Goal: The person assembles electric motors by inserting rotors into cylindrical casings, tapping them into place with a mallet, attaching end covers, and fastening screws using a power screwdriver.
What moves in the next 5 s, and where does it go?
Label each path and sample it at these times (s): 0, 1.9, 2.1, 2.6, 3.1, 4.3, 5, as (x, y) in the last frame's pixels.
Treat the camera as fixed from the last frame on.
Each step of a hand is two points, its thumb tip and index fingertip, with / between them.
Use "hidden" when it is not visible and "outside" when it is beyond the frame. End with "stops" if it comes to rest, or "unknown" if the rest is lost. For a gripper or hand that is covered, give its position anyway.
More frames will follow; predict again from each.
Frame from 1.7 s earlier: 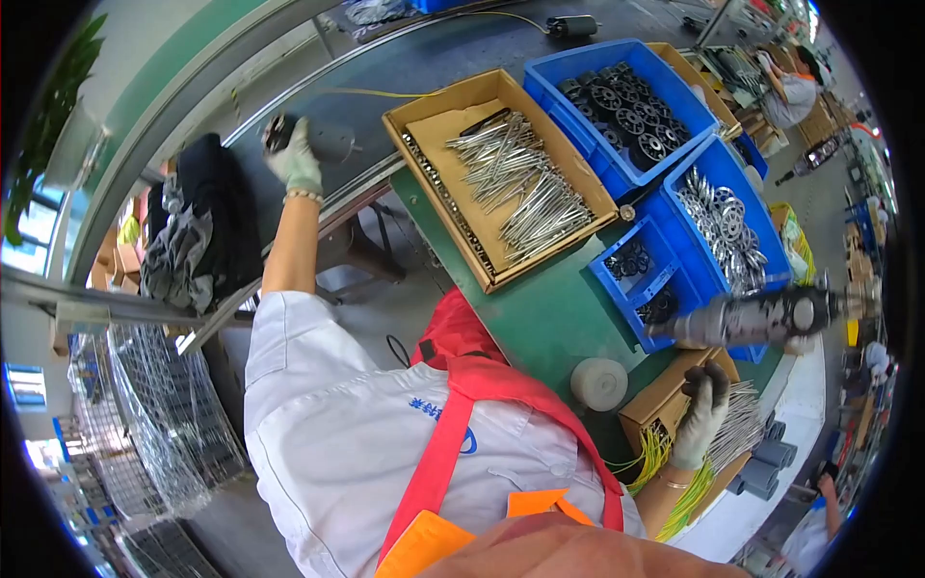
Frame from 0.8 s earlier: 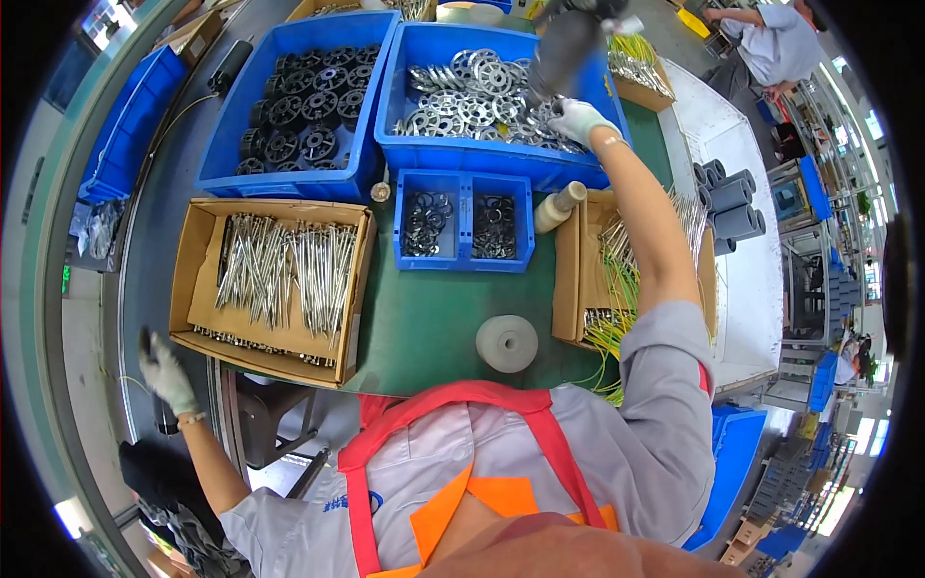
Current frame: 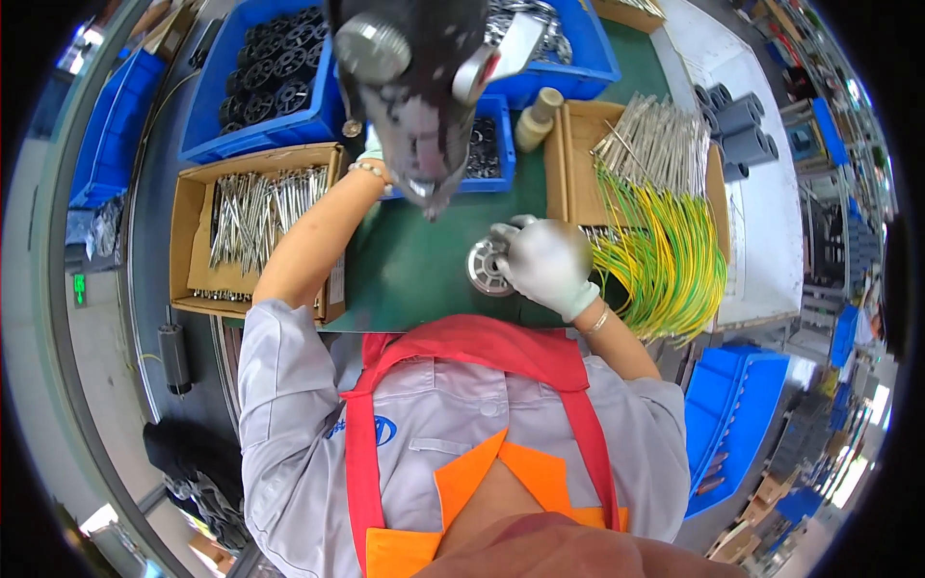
silver metal end cover: (491, 266) (458, 265) (486, 250) (486, 250) (486, 250) (511, 246) (489, 269)
rotor with copper windings: hidden (712, 446) (712, 451) (721, 451) (705, 310) (610, 272) (507, 257)
left hand: (415, 141)/(405, 127) (475, 284)/(497, 247) (491, 292)/(510, 234) (528, 272)/(546, 243) (663, 351)/(670, 301) (528, 277)/(509, 218) (508, 292)/(485, 228)
right hand: (506, 260)/(501, 232) (734, 451)/(731, 453) (705, 457)/(698, 462) (724, 455)/(711, 458) (691, 368)/(683, 352) (618, 281)/(632, 263) (483, 264)/(483, 243)

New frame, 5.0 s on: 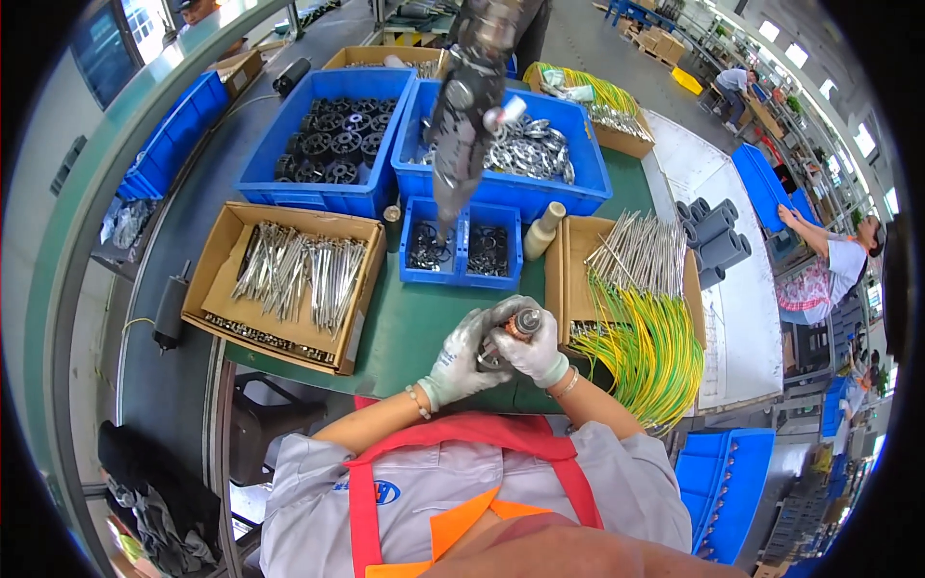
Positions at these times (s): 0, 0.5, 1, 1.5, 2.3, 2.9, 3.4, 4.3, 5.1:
silver metal end cover: (493, 353) (500, 350) (496, 348) (492, 346) (466, 359) (496, 348) (496, 348) hidden hidden
rotor with copper windings: (516, 329) (516, 327) (506, 328) (493, 336) (462, 353) (505, 336) (505, 336) hidden hidden
beige mallet-like sleeve tool: (543, 231) (544, 239) (638, 254) (545, 297) (545, 297) (545, 297) (545, 297) (545, 297) (592, 248)
gray cylindrical motor casing: hidden hidden hidden hidden (688, 266) (698, 340) (585, 398) (520, 291) (520, 332)
left hand: (507, 374)/(494, 316) (509, 369)/(492, 310) (511, 357)/(504, 314) (496, 366)/(485, 318) (469, 363)/(460, 301) (483, 401)/(481, 368) (583, 436)/(601, 367) (571, 403)/(555, 218) (535, 371)/(544, 301)
right hand: (493, 338)/(496, 319) (541, 231)/(557, 209) (648, 255)/(665, 199) (672, 260)/(685, 228) (680, 271)/(685, 270) (713, 335)/(721, 332) (604, 406)/(602, 383) (508, 340)/(513, 283) (540, 332)/(516, 291)

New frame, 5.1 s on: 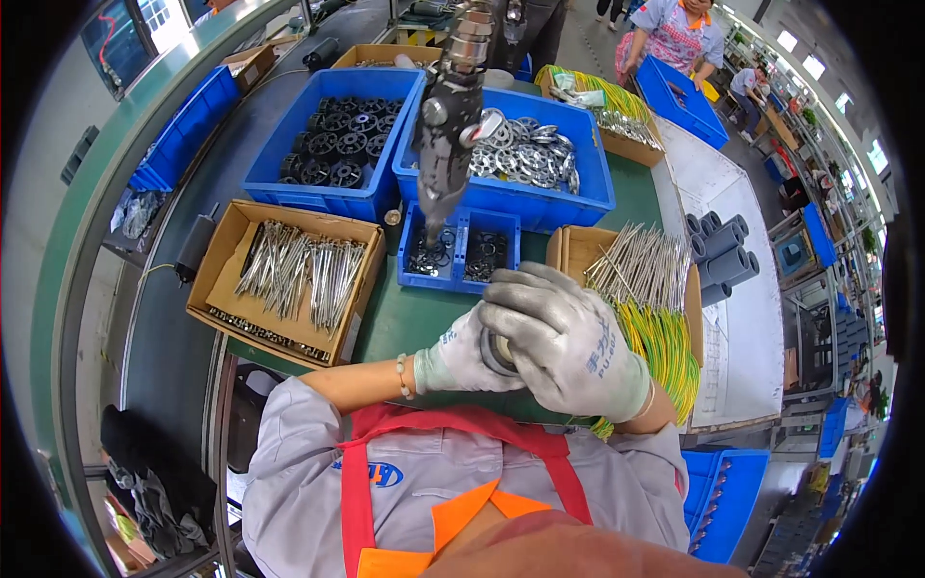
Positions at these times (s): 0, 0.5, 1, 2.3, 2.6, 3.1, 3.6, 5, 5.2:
beige mallet-like sleeve tool: (581, 265) (607, 241) (537, 236) stops
left hand: (521, 382)/(534, 313) (502, 383)/(496, 305) (494, 385)/(487, 323) (491, 379)/(481, 324) (447, 367)/(445, 304) (347, 176)/(336, 172) (342, 152)/(332, 141) (493, 373)/(518, 282) (488, 360)/(492, 291)
right hand: (517, 350)/(493, 310) (641, 208)/(629, 192) (545, 243)/(546, 209) (516, 270)/(513, 251) (488, 270)/(491, 269) (486, 268)/(484, 263) (493, 262)/(491, 252) (547, 364)/(595, 282) (556, 349)/(593, 280)

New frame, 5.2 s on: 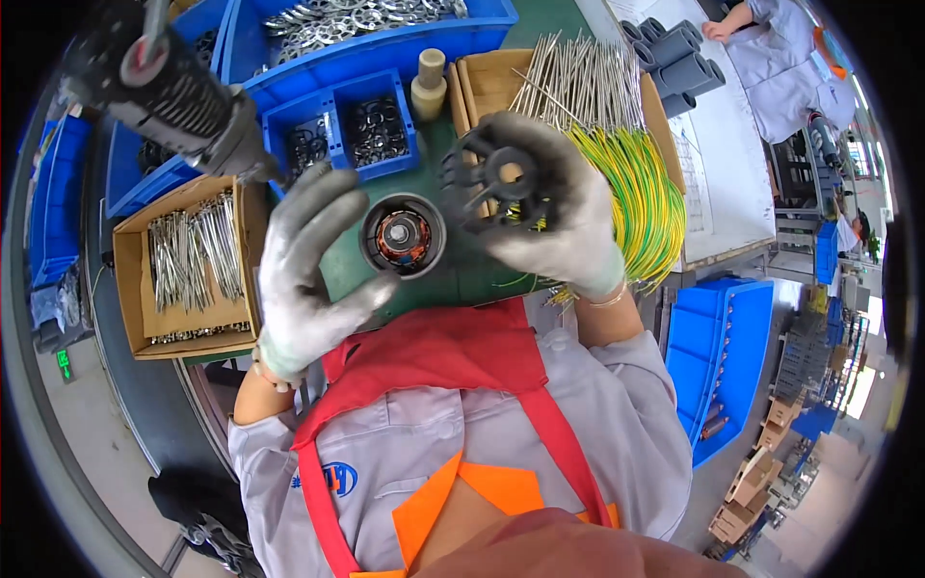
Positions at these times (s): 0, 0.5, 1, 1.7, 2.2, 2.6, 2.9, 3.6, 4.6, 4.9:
rotor with copper windings: (400, 236) (395, 243) (369, 250) (366, 263) (371, 258) (380, 262) (404, 243) (390, 240) hidden hidden
gray cylindrical motor casing: (402, 237) (402, 237) (402, 237) (402, 237) (402, 237) (402, 237) (402, 237) (402, 237) (394, 258) (386, 257)
black plastic end cover: (496, 181) (456, 194) (467, 199) (461, 189) (458, 191) (465, 202) (455, 189) (391, 223) (398, 245) (392, 246)
left hand: (391, 285)/(354, 197) (408, 272)/(386, 218) (388, 271)/(363, 223) (392, 288)/(363, 247) (395, 283)/(366, 243) (403, 291)/(374, 243) (430, 272)/(407, 215) (416, 307)/(363, 175) (230, 201)/(221, 185) (219, 239)/(208, 242)
right hand: (477, 241)/(501, 127) (448, 260)/(458, 144) (427, 266)/(436, 150) (427, 272)/(433, 151) (428, 268)/(432, 150) (434, 272)/(442, 154) (457, 247)/(465, 137) (461, 303)/(442, 146) (420, 277)/(406, 183) (422, 289)/(405, 183)

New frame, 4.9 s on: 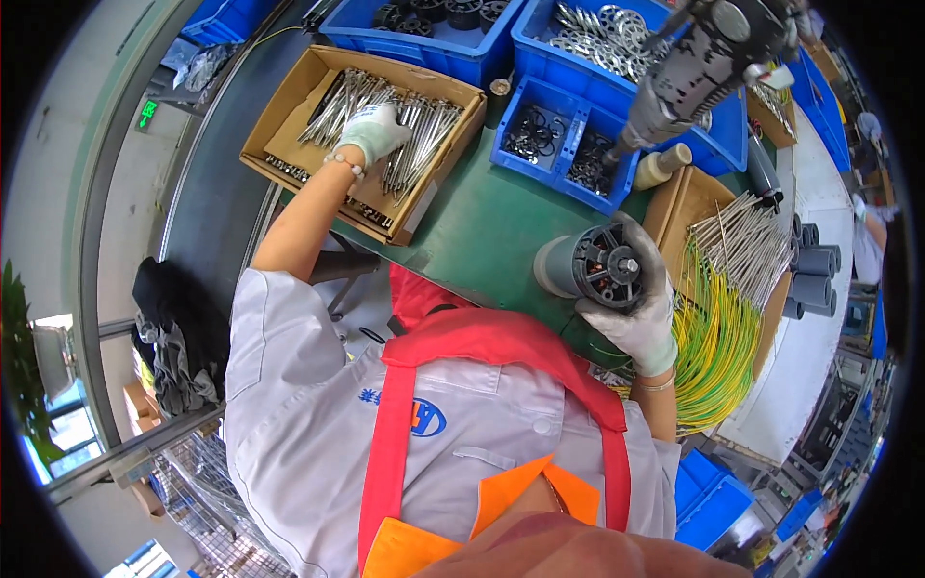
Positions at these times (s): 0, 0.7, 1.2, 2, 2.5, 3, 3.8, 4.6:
long steel bolt: hidden (365, 103) (611, 146) (630, 246) stops
long bolt with yellow-green wire: hidden hidden hidden (672, 331) (665, 320) (610, 296) hidden (611, 299)
left hand: (404, 133)/(388, 128) (348, 76)/(357, 64) (586, 113)/(618, 80) (601, 314)/(658, 215) (587, 325)/(627, 219) (585, 326)/(632, 237) (577, 326)/(631, 228) (613, 317)/(615, 222)
right hand: (576, 309)/(625, 228) (792, 279)/(796, 262) (774, 278)/(771, 270) (723, 387)/(726, 365) (719, 395)/(718, 353) (624, 352)/(627, 307) (596, 332)/(613, 302) (710, 122)/(720, 84)

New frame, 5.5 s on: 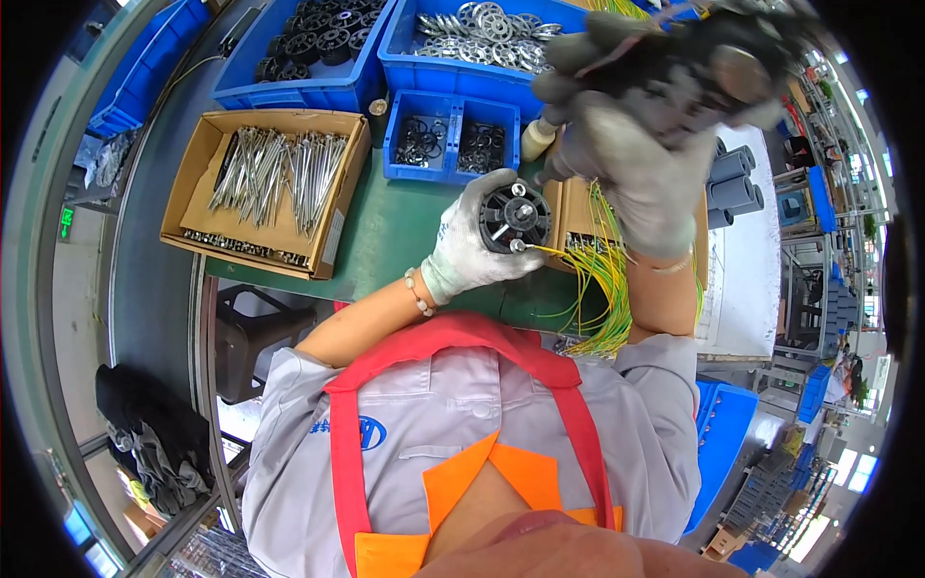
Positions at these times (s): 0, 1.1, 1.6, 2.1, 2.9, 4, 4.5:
gray cylindrical motor casing: hidden hidden (499, 247) (494, 169) (498, 174) hidden hidden
black plastic end cover: (515, 218) (508, 212) (500, 207) (502, 101) hidden (520, 217) (522, 218)
long bolt with yellow-green wire: (517, 246) hidden (503, 234) (542, 110) hidden (528, 245) (528, 245)
black power screwdriver: (672, 90) (622, 146) (633, 58) (535, 87) (381, 163) (627, 95) (643, 131)
left hand: (541, 264)/(509, 175) (538, 255)/(509, 171) (519, 241)/(498, 172) (523, 108)/(515, 104) (524, 110)/(518, 100) (546, 265)/(514, 174) (548, 263)/(514, 174)
right hand: (581, 107)/(585, 23) (524, 196)/(541, 101) (579, 111)/(593, 50) (473, 214)/(515, 168) (521, 171)/(537, 104) (558, 104)/(537, 103) (571, 92)/(609, 35)

